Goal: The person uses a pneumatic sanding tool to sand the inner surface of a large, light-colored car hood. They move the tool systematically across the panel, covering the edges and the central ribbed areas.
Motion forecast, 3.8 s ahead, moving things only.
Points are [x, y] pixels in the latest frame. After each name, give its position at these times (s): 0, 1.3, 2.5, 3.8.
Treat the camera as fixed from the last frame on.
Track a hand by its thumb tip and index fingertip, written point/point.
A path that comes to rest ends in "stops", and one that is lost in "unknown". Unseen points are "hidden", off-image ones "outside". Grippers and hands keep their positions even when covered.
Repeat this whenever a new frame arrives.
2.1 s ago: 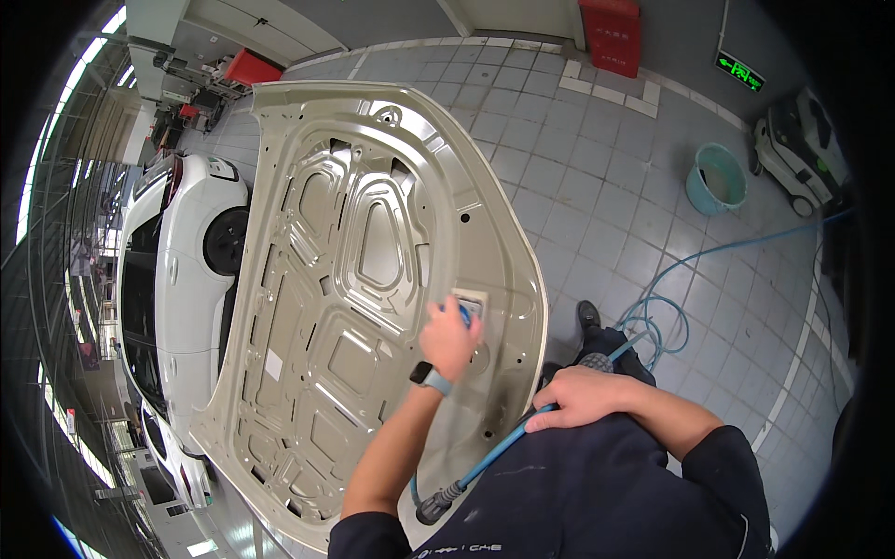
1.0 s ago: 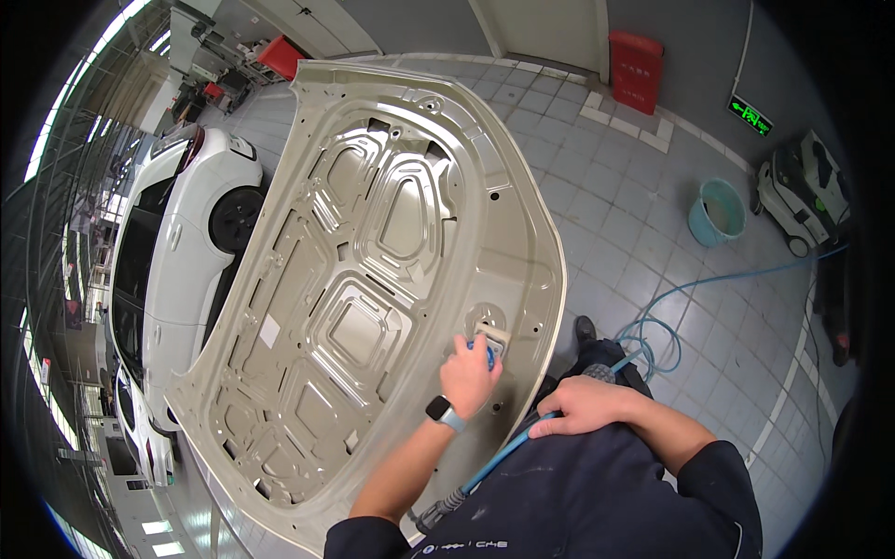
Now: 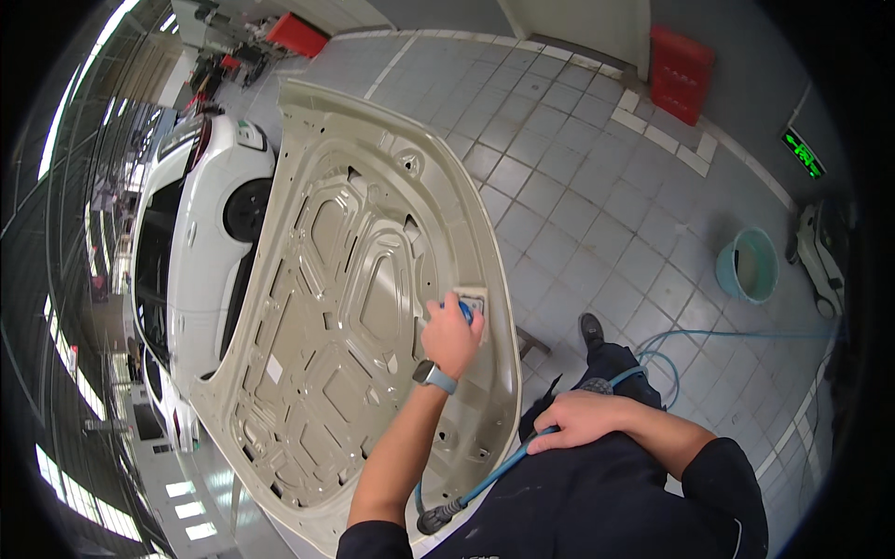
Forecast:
blue and gray pneumatic sander: [470, 307] [460, 367] [462, 286] [449, 212]
blue air hose: [543, 436] [555, 419] [558, 260] [506, 169]
left hand: [476, 314]/[456, 302] [469, 376]/[451, 362] [472, 288]/[449, 284] [462, 210]/[440, 212]
right hand: [531, 454]/[553, 440] [543, 436]/[574, 420] [555, 264]/[574, 265] [500, 170]/[519, 180]

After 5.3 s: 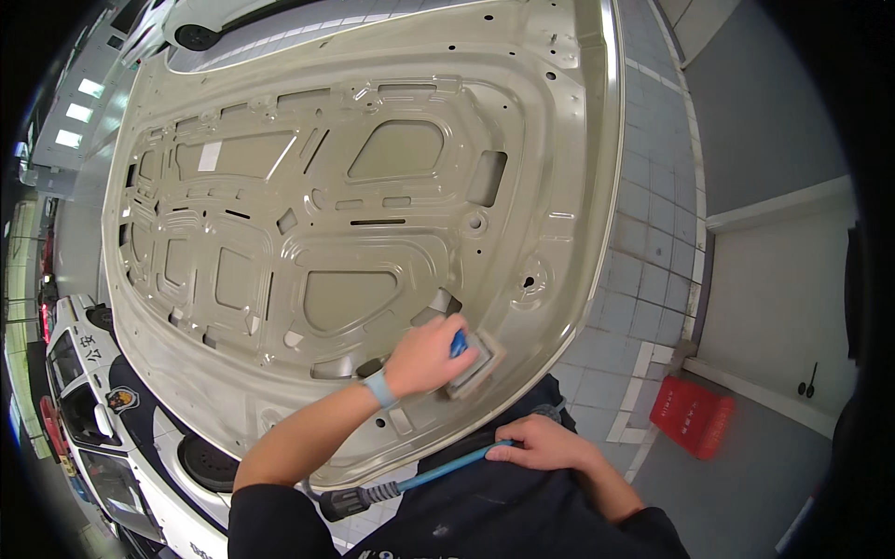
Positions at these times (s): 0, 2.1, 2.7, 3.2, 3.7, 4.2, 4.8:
blue and gray pneumatic sander: [470, 358] [428, 385] [310, 403] [242, 386] [297, 381] [429, 357] [500, 202]
blue air hose: [501, 447] [386, 512] [292, 502] [250, 482] [264, 486] [339, 497] [407, 480]
left hand: [477, 351]/[462, 332] [435, 392]/[430, 364] [311, 411]/[312, 389] [245, 393]/[246, 372] [296, 391]/[294, 372] [424, 367]/[424, 341] [508, 201]/[499, 172]
right hand: [489, 459]/[511, 454] [373, 519]/[393, 516] [278, 505]/[302, 508] [236, 485]/[260, 489] [249, 489]/[269, 486] [324, 503]/[344, 499] [395, 490]/[407, 486]

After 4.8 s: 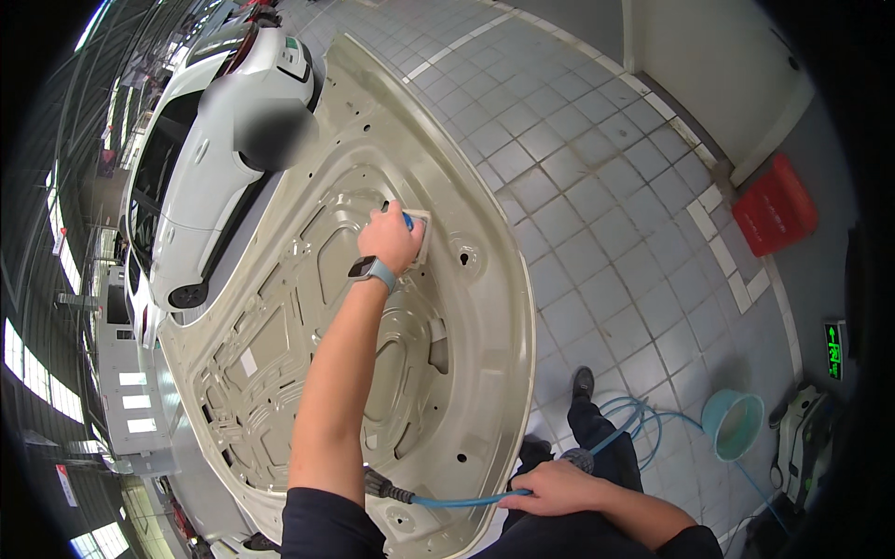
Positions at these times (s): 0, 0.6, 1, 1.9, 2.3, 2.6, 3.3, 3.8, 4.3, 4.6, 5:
blue and gray pneumatic sander: [415, 232] [454, 376] [424, 454] [496, 340] [480, 242] [500, 306] [491, 443] [465, 506] [449, 513] [436, 522] [398, 541]
blue air hose: [515, 495] [499, 527] [496, 538] [535, 527] [547, 514] [534, 529] outside outside outside outside outside
left hand: [418, 226]/[397, 216] [461, 387]/[441, 375] [435, 461]/[417, 447] [498, 325]/[481, 326] [474, 221]/[465, 236] [500, 287]/[484, 292] [496, 437]/[478, 427] [466, 505]/[454, 488] [450, 515]/[443, 499] [440, 525]/[435, 506] [402, 542]/[397, 527]
right hand: [500, 508]/[524, 502] [487, 542]/[505, 530] [486, 554]/[501, 540] [524, 543]/[541, 530] [534, 528]/[557, 517] [521, 548]/[540, 534] outside outside outside outside outside

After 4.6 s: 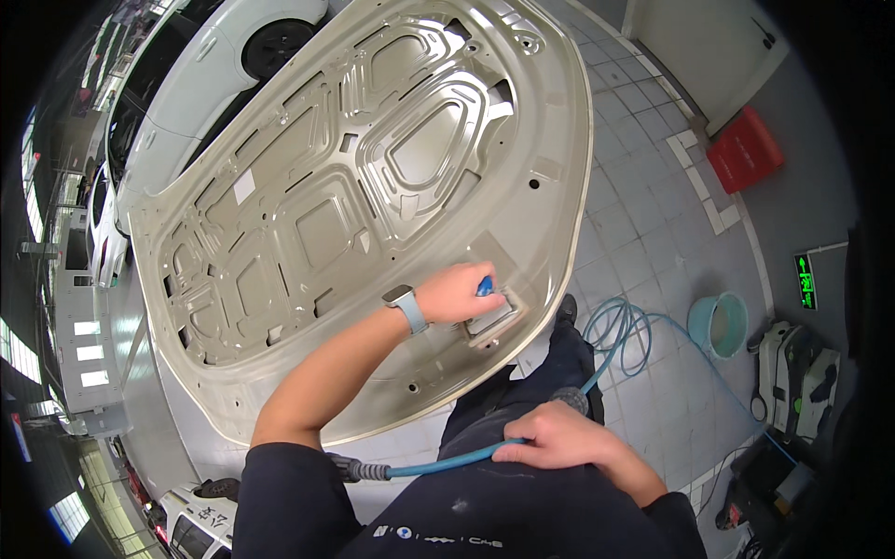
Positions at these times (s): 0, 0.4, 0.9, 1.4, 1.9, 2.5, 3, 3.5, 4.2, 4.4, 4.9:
blue and gray pneumatic sander: [491, 307] [429, 364] [487, 323] [402, 382] [415, 377] [407, 381] [401, 387] [419, 375] [417, 373] [427, 363] [406, 323]
blue air hose: [509, 444] [451, 468] [434, 478] [418, 475] [416, 474] [405, 475] [404, 476] [406, 476] [414, 473] [412, 470] [407, 465]
left hand: [500, 303]/[487, 288] [438, 359]/[427, 343] [494, 325]/[482, 302] [406, 386]/[404, 364] [414, 388]/[410, 363] [399, 403]/[395, 384] [392, 408]/[391, 392] [417, 400]/[411, 385] [415, 386]/[409, 366] [424, 380]/[418, 361] [405, 335]/[396, 313]
right hand: [495, 462]/[527, 452] [436, 480]/[472, 473] [418, 488]/[457, 484] [402, 485]/[441, 478] [401, 485]/[439, 479] [392, 487]/[425, 478] [390, 489]/[423, 480] [393, 490]/[425, 481] [398, 487]/[430, 479] [396, 484]/[429, 476] [392, 479]/[427, 471]

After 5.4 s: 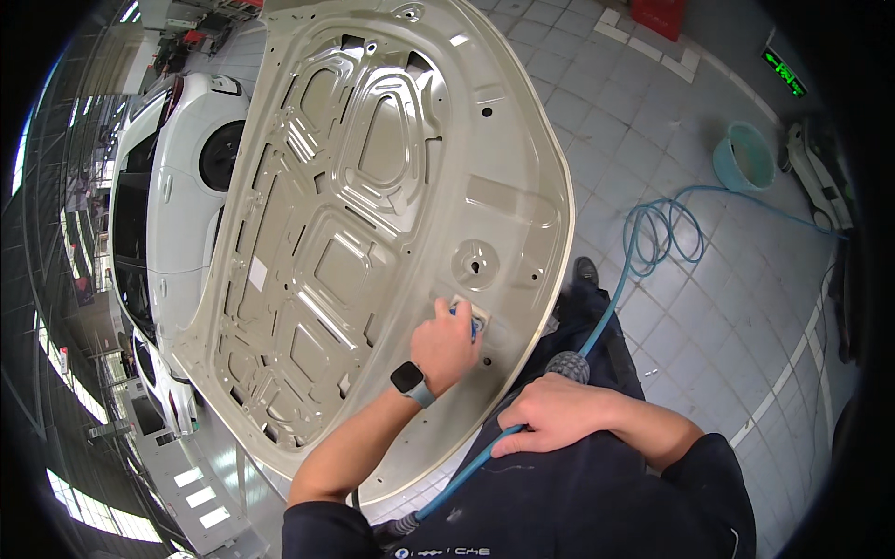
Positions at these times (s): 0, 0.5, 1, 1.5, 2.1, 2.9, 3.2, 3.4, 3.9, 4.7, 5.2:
blue and gray pneumatic sander: [471, 320] [458, 330] [444, 325] [425, 294] [460, 318] [471, 254] [476, 259] [472, 254] [440, 268] [463, 275] [483, 328]
blue air hose: [509, 432] [515, 411] [522, 395] [510, 393] [515, 395] [527, 382] [528, 381] [526, 381] [525, 382] [530, 380] [597, 360]
left hand: [472, 333]/[457, 316] [463, 345]/[449, 326] [446, 339]/[430, 317] [430, 309]/[415, 288] [465, 331]/[447, 310] [475, 276]/[460, 257] [478, 279]/[465, 259] [474, 273]/[459, 255] [449, 284]/[434, 265] [469, 303]/[461, 285] [490, 335]/[471, 313]
right hand: [498, 456]/[530, 432] [504, 435]/[532, 414] [509, 418]/[536, 398] [497, 413]/[525, 396] [501, 417]/[533, 397] [512, 405]/[545, 384] [513, 404]/[546, 384] [513, 406]/[545, 387] [510, 406]/[538, 386] [515, 406]/[546, 384] [581, 387]/[609, 368]

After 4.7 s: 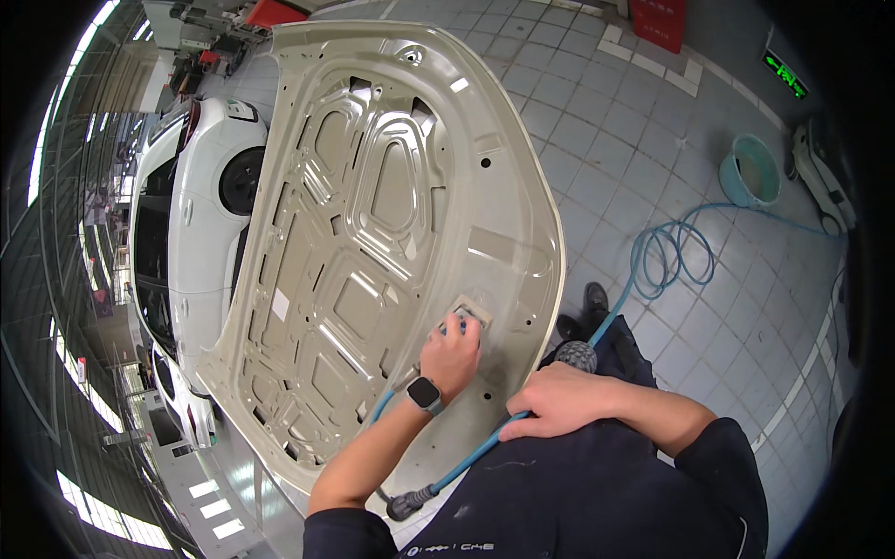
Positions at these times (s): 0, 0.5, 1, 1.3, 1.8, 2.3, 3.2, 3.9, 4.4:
blue and gray pneumatic sander: [467, 317] [485, 365] [495, 349] [523, 324] [526, 324] [519, 309] [524, 271] [532, 299] [504, 373]
blue air hose: [519, 416] [580, 399] [564, 401] [541, 405] [551, 397] [527, 387] [525, 353] [533, 379] [512, 443]
left hand: [473, 342]/[465, 326] [490, 371]/[475, 352] [499, 364]/[480, 344] [534, 345]/[517, 328] [532, 346]/[517, 330] [515, 323]/[502, 305] [523, 277]/[505, 264] [533, 305]/[516, 295] [505, 383]/[491, 372]
right hand: [503, 440]/[535, 419] [564, 424]/[593, 406] [553, 431]/[545, 391] [537, 416]/[513, 333] [549, 387]/[533, 325] [531, 376]/[519, 311] [536, 346]/[530, 275] [540, 372]/[541, 300] [520, 440]/[513, 381]

